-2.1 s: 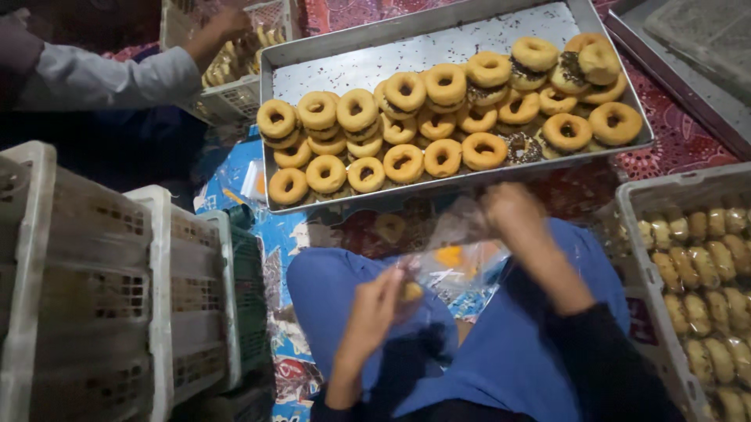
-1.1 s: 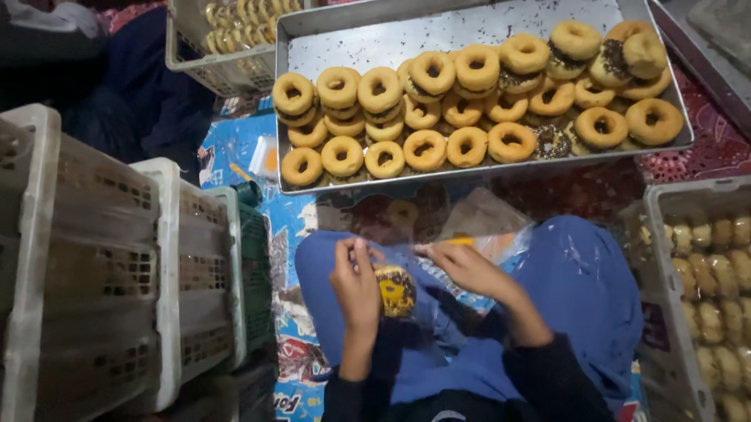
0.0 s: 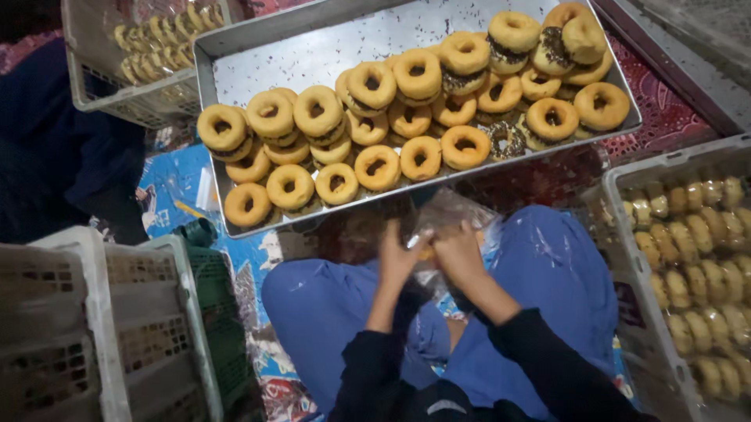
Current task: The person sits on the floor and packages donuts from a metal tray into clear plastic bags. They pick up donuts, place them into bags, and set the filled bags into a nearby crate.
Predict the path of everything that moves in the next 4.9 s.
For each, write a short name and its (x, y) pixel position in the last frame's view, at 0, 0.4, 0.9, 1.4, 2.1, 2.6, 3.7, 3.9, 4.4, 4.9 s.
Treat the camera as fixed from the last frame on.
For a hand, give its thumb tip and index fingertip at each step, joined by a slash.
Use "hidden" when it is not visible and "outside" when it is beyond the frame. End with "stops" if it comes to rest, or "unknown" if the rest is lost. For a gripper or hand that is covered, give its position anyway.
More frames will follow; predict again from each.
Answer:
bagged donut: (361, 232) hidden hidden hidden hidden hidden hidden hidden hidden (557, 342)
chocolate sprinkle donut: (465, 147) (465, 147) (488, 134) (423, 283) (428, 348) (403, 336) (340, 278) (346, 311) (371, 235) (528, 304)
clear plastic bag with yellow logo: (444, 234) (421, 254) (359, 245) (389, 266) (426, 338) (411, 327) (340, 281) (346, 314) (371, 235) (530, 304)
left hand: (423, 232)/(407, 227) (389, 246)/(393, 226) (333, 243)/(349, 230) (353, 266)/(359, 236) (415, 301)/(418, 282) (388, 304)/(390, 292) (310, 295)/(312, 293) (324, 317)/(322, 320) (362, 227)/(351, 237) (519, 351)/(506, 268)
right hand: (441, 249)/(440, 244) (429, 290)/(425, 256) (477, 157)/(491, 112) (410, 296)/(439, 240) (411, 304)/(408, 280) (426, 280)/(421, 256) (365, 274)/(365, 281) (364, 308)/(370, 313) (372, 234)/(380, 240) (512, 348)/(535, 291)

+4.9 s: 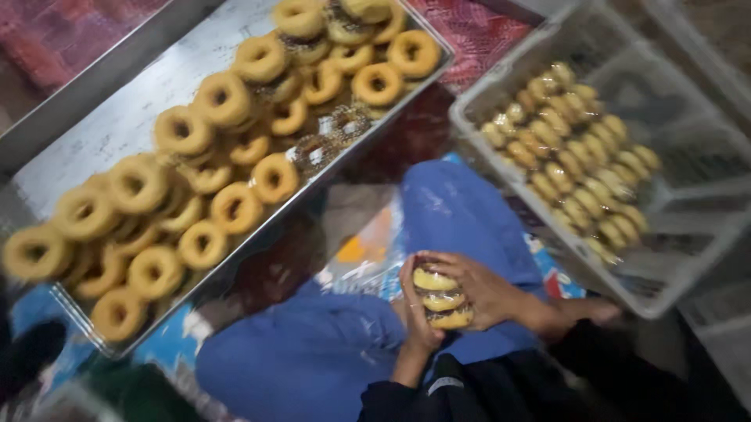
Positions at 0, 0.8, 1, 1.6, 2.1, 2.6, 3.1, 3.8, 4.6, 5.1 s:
bagged sprinkle donut: (440, 300) (667, 199) (655, 196) hidden hidden hidden hidden hidden hidden hidden
bagged donut: (448, 318) (659, 207) (648, 205) hidden hidden hidden hidden hidden hidden hidden
chocolate sprinkle donut: (434, 279) (675, 191) (663, 187) hidden hidden hidden hidden hidden hidden hidden
chocolate sprinkle donut: (275, 178) (275, 178) (275, 178) (275, 178) (275, 178) (258, 193) (295, 299) (286, 332) (367, 384) (292, 383)
clear plastic bag with yellow logo: (434, 279) (675, 191) (663, 187) hidden hidden hidden hidden hidden hidden hidden
clear plastic bag with yellow logo: hidden hidden hidden hidden (319, 251) (221, 336) (236, 333) (267, 354) (349, 415) (275, 400)
left hand: (437, 331)/(405, 253) (371, 246)/(360, 219) (258, 293)/(246, 275) (321, 272)/(306, 267) (338, 261)/(332, 249) (193, 347)/(204, 335) (215, 338)/(217, 314) (279, 318)/(265, 304) (344, 349)/(357, 345) (264, 384)/(283, 353)
right hand: (440, 325)/(430, 267) (656, 197)/(678, 161) (655, 197)/(671, 167) (332, 228)/(330, 224) (346, 267)/(333, 254) (247, 229)/(233, 202) (307, 321)/(287, 279) (298, 353)/(272, 354) (325, 391)/(288, 388) (364, 216)/(367, 210)

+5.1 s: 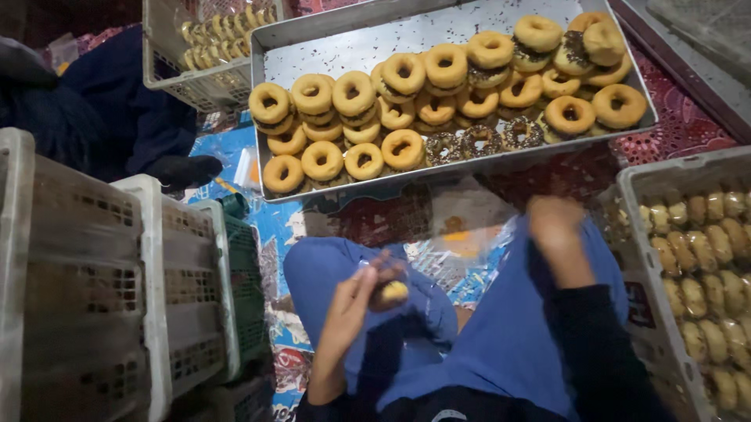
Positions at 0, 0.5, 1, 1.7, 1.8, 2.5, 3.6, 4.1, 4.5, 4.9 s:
chocolate sprinkle donut: (390, 290) (378, 278) (365, 266) (379, 296) (374, 294) (369, 249) (384, 223) stops
chocolate sprinkle donut: (401, 149) (401, 149) (401, 149) (401, 149) (401, 149) (401, 149) (401, 149) (400, 154) (429, 225) (389, 241)
clear plastic bag with yellow logo: (387, 285) (376, 277) (365, 269) (378, 291) (372, 288) (369, 250) (384, 223) stops
clear plastic bag with yellow logo: hidden hidden hidden hidden hidden hidden (497, 213) (329, 239) (351, 232) (376, 236)
left hand: (376, 273)/(396, 264) (395, 289)/(395, 292) (343, 260)/(338, 237) (352, 259)/(364, 255) (343, 257)/(356, 251) (355, 256)/(348, 262) (502, 250)/(506, 232) (298, 238)/(312, 230) (327, 230)/(343, 218) (358, 239)/(358, 212)
right hand: (516, 206)/(519, 204) (400, 295)/(385, 271) (488, 228)/(499, 173) (390, 250)/(384, 251) (385, 244)/(384, 246) (431, 237)/(437, 234) (477, 250)/(476, 228) (401, 167)/(390, 126) (420, 248)/(454, 178) (393, 272)/(420, 208)

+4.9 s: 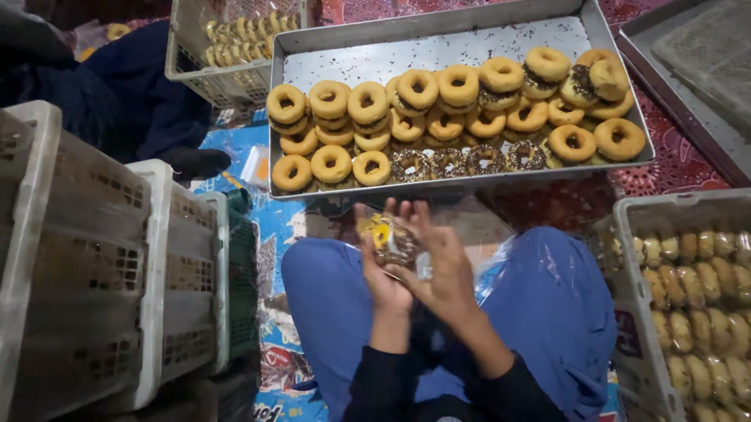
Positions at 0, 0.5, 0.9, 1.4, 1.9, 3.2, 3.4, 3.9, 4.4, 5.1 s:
chocolate sprinkle donut: (395, 244) (430, 311) (415, 310) (392, 267) (373, 277) (395, 226) stops
chocolate sprinkle donut: (371, 168) (371, 168) (371, 168) (371, 168) (371, 168) (371, 168) (371, 168) (368, 164) (389, 256) (382, 259)
clear plastic bag with yellow logo: (385, 237) (429, 302) (417, 302) (392, 266) (373, 274) (395, 226) stops
clear plastic bag with yellow logo: hidden hidden hidden hidden hidden (467, 226) (474, 223) (305, 231) (357, 240) (379, 255)
left hand: (364, 239)/(366, 214) (418, 275)/(423, 265) (399, 276)/(405, 270) (361, 275)/(344, 250) (338, 252)/(340, 254) (446, 232)/(424, 220) (481, 252)/(487, 235) (279, 236)/(293, 231) (332, 239)/(341, 221) (357, 242)/(360, 227)
right hand: (397, 274)/(429, 213) (416, 263)/(411, 246) (438, 258)/(439, 242) (381, 282)/(393, 226) (386, 245)/(383, 253) (462, 246)/(459, 242) (469, 256)/(463, 238) (363, 178)/(362, 149) (389, 273)/(420, 213) (408, 287)/(392, 275)

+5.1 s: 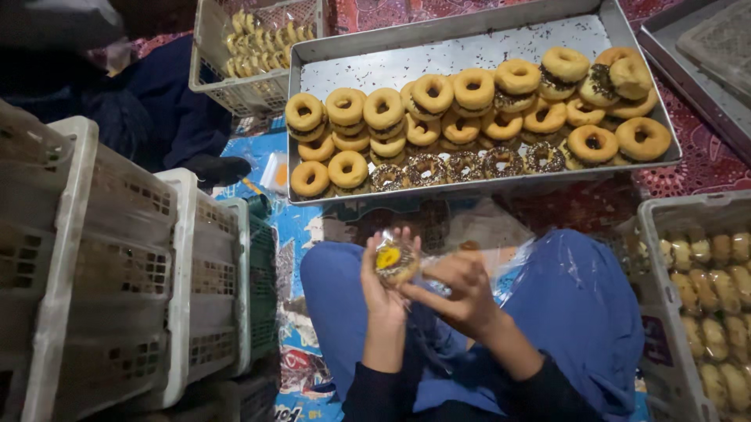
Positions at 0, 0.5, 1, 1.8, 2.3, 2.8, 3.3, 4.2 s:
chocolate sprinkle donut: (394, 261) (443, 320) (390, 290) (392, 297) (380, 279) (407, 242) (401, 239) (401, 239)
chocolate sprinkle donut: (347, 169) (347, 169) (347, 169) (347, 169) (347, 169) (347, 169) (347, 169) (364, 193)
clear plastic bag with yellow logo: (391, 257) (439, 316) (386, 283) (392, 294) (380, 281) (407, 242) (401, 239) (401, 239)
clear plastic bag with yellow logo: hidden hidden hidden hidden hidden (485, 234) (487, 232) (313, 240)
left hand: (369, 244)/(373, 230) (424, 291)/(431, 291) (371, 272)/(380, 257) (363, 258)/(368, 259) (368, 278)/(361, 284) (417, 241)/(409, 231) (506, 253)/(506, 248) (290, 235)/(302, 227)
right hand: (420, 289)/(404, 277) (429, 291)/(418, 269) (538, 209)/(546, 201) (411, 257)/(404, 252) (439, 275)/(445, 272) (470, 243)/(467, 231) (492, 270)/(487, 248) (360, 216)/(380, 158)

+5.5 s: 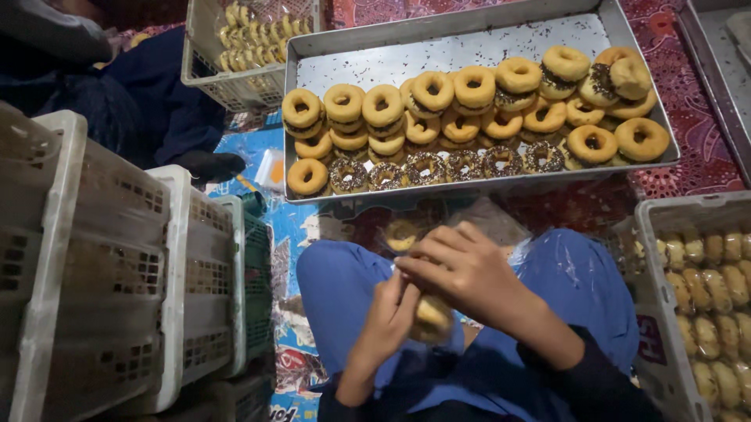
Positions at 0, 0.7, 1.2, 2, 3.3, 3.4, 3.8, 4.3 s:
chocolate sprinkle donut: (401, 236) (401, 236) (401, 236) (401, 236) (401, 236) (401, 236) (416, 235) (478, 286)
chocolate sprinkle donut: (429, 318) (411, 308) (389, 294) (396, 311) (386, 300) (425, 292) (470, 274) (516, 282)
clear plastic bag with yellow logo: (401, 236) (401, 236) (401, 236) (401, 236) (401, 236) (401, 236) (416, 235) (478, 286)
clear plastic bag with yellow logo: (427, 312) (410, 306) (387, 286) (397, 309) (386, 301) (424, 291) (471, 270) (523, 280)
left hand: (416, 283)/(420, 276) (395, 281)/(404, 264) (375, 277)/(379, 252) (372, 271)/(375, 273) (364, 288)/(362, 290) (388, 273)/(383, 264) (415, 249)/(419, 221) (487, 259)/(509, 271)
right hand: (421, 282)/(409, 263) (420, 284)/(416, 268) (500, 222)/(511, 218) (405, 278)/(400, 265) (405, 315)/(404, 290) (420, 301)/(419, 273) (467, 284)/(472, 253) (511, 300)/(529, 245)

